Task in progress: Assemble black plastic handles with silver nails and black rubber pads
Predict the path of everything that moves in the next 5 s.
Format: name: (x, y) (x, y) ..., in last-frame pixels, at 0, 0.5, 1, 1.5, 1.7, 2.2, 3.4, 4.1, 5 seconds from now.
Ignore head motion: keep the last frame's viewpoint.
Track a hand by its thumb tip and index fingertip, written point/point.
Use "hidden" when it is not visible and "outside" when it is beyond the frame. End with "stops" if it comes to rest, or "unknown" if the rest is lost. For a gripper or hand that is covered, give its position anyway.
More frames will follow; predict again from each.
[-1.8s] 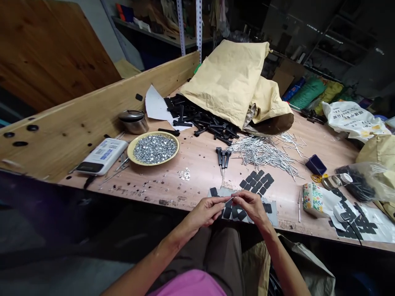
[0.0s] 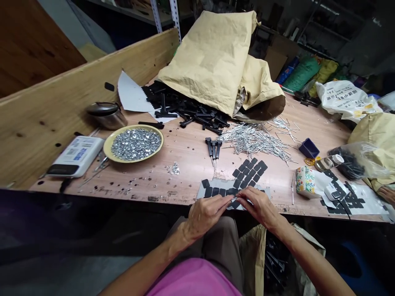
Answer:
black plastic handle with silver nail: (226, 203) (225, 200) (228, 195) (230, 202) (230, 200) (231, 201) (237, 204) (283, 189) hidden
left hand: (227, 203)/(233, 198) (228, 200)/(235, 196) (229, 196)/(235, 193) (232, 201)/(237, 200) (232, 198)/(237, 198) (233, 200)/(238, 199) (244, 191)/(243, 188) (219, 189)/(222, 179) (221, 188)/(226, 177)
right hand: (237, 199)/(234, 200) (236, 197)/(233, 199) (238, 187)/(237, 193) (237, 193)/(240, 200) (238, 195)/(237, 193) (239, 196)/(236, 194) (240, 197)/(235, 198) (266, 180)/(264, 184) (266, 176)/(263, 181)

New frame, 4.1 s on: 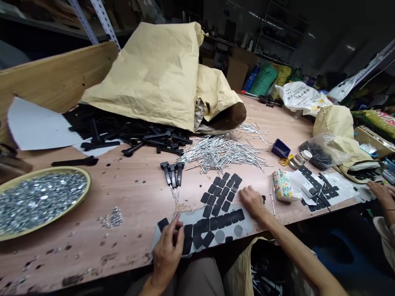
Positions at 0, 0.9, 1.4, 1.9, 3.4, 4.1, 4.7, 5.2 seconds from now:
black plastic handle with silver nail: (180, 173) (180, 173) (180, 173) (180, 173) (162, 207) (61, 292) (100, 256) (139, 234)
left hand: (180, 226)/(181, 211) (183, 222)/(186, 208) (184, 224)/(186, 210) (189, 220)/(194, 205) (149, 205)/(159, 209) (66, 248)/(94, 230) (102, 228)/(130, 212) (141, 222)/(161, 207)
right hand: (243, 192)/(241, 197) (242, 188)/(240, 194) (243, 196)/(243, 200) (299, 266)/(297, 260) (155, 210)/(153, 201) (120, 198)/(118, 204) (136, 202)/(137, 204) (153, 209)/(155, 213)

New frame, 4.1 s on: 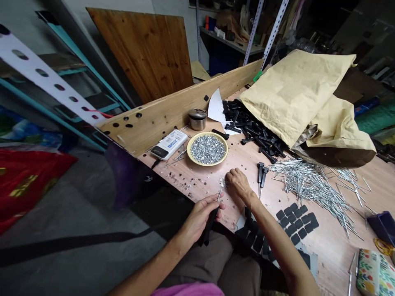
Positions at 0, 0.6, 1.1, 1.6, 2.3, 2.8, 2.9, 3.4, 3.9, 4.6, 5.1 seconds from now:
black plastic handle with silver nail: (210, 224) (227, 217) (249, 223) (259, 234) (263, 242) (268, 248) (268, 248) (270, 248) (282, 270) hidden hidden
left hand: (223, 202)/(224, 195) (240, 204)/(241, 197) (261, 219)/(261, 211) (264, 237)/(267, 229) (267, 243)/(271, 243) (272, 250)/(274, 253) (272, 249)/(275, 249) (275, 250)/(277, 253) (295, 249)/(288, 239) (254, 224)/(249, 203) (252, 221)/(245, 201)
right hand: (230, 178)/(226, 180) (248, 194)/(247, 196) (262, 212)/(259, 213) (270, 232)/(268, 232) (280, 247)/(269, 239) (279, 249)/(272, 250) (281, 242)/(273, 251) (282, 242)/(274, 245) (287, 256)/(277, 250) (321, 242)/(316, 246) (315, 244)/(309, 250)

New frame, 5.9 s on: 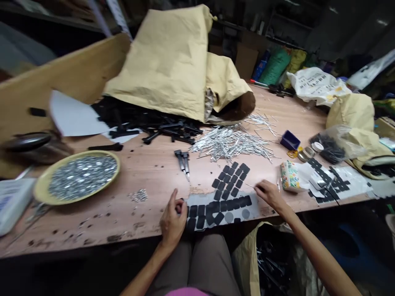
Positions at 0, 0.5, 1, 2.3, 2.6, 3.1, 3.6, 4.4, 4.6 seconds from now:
black plastic handle with silver nail: (186, 161) (186, 161) (187, 165) (109, 255) (113, 254) (144, 222) (153, 221) (163, 217) (166, 214)
left hand: (182, 203)/(176, 189) (181, 200)/(178, 187) (180, 200)/(181, 187) (119, 216)/(129, 215) (122, 216)/(140, 205) (147, 208)/(166, 197) (153, 212)/(172, 199) (162, 213)/(177, 199) (164, 213)/(178, 198)
right hand: (256, 191)/(256, 196) (207, 183)/(208, 188) (196, 172)/(195, 173) (151, 189)/(153, 192) (154, 189)/(153, 193) (157, 194)/(165, 188) (164, 200)/(173, 194) (176, 203)/(169, 202) (177, 201)/(171, 205)

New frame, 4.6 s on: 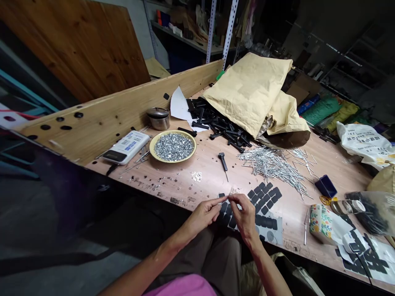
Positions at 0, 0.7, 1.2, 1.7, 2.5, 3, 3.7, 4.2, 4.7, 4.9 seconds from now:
black plastic handle with silver nail: (220, 206) (222, 205) (224, 207) (225, 209) (229, 212) (232, 213) (237, 215) (239, 220) stops
left hand: (224, 204)/(227, 197) (225, 206)/(229, 197) (224, 208)/(232, 200) (226, 210)/(234, 202) (229, 211)/(236, 203) (225, 215)/(239, 206) (230, 217)/(243, 207) (233, 221)/(247, 212) (240, 219)/(251, 212) (241, 218)/(248, 217)
right hand: (232, 199)/(227, 200) (234, 201)/(229, 200) (233, 202)/(231, 200) (235, 202)/(233, 203) (240, 202)/(237, 207) (241, 208)/(238, 209) (246, 210)/(243, 211) (249, 215)/(246, 216) (253, 213)/(249, 214) (251, 215)/(248, 217)

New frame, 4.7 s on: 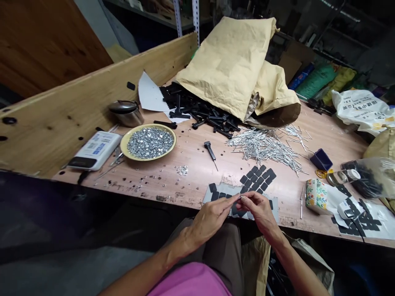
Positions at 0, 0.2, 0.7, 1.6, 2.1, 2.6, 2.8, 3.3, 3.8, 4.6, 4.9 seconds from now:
black plastic handle with silver nail: (233, 204) (231, 204) (238, 197) (243, 196) (246, 197) (249, 197) (249, 200) (251, 200) (248, 200) (250, 199) (251, 196)
left hand: (229, 205)/(240, 197) (231, 204)/(238, 202) (238, 197)/(245, 196) (244, 194)/(249, 192) (250, 194)/(256, 192) (247, 198)/(254, 194) (247, 199)/(253, 198) (249, 201)/(256, 199) (251, 199)/(254, 202) (251, 200)/(254, 199) (253, 195)/(258, 195)
right hand: (240, 198)/(238, 198) (239, 200)/(238, 201) (247, 193)/(243, 192) (252, 191)/(248, 191) (258, 190)/(252, 190) (256, 194)/(253, 193) (259, 198)/(253, 196) (259, 198)/(254, 200) (256, 198)/(254, 199) (259, 194)/(256, 201) (259, 192)/(254, 194)

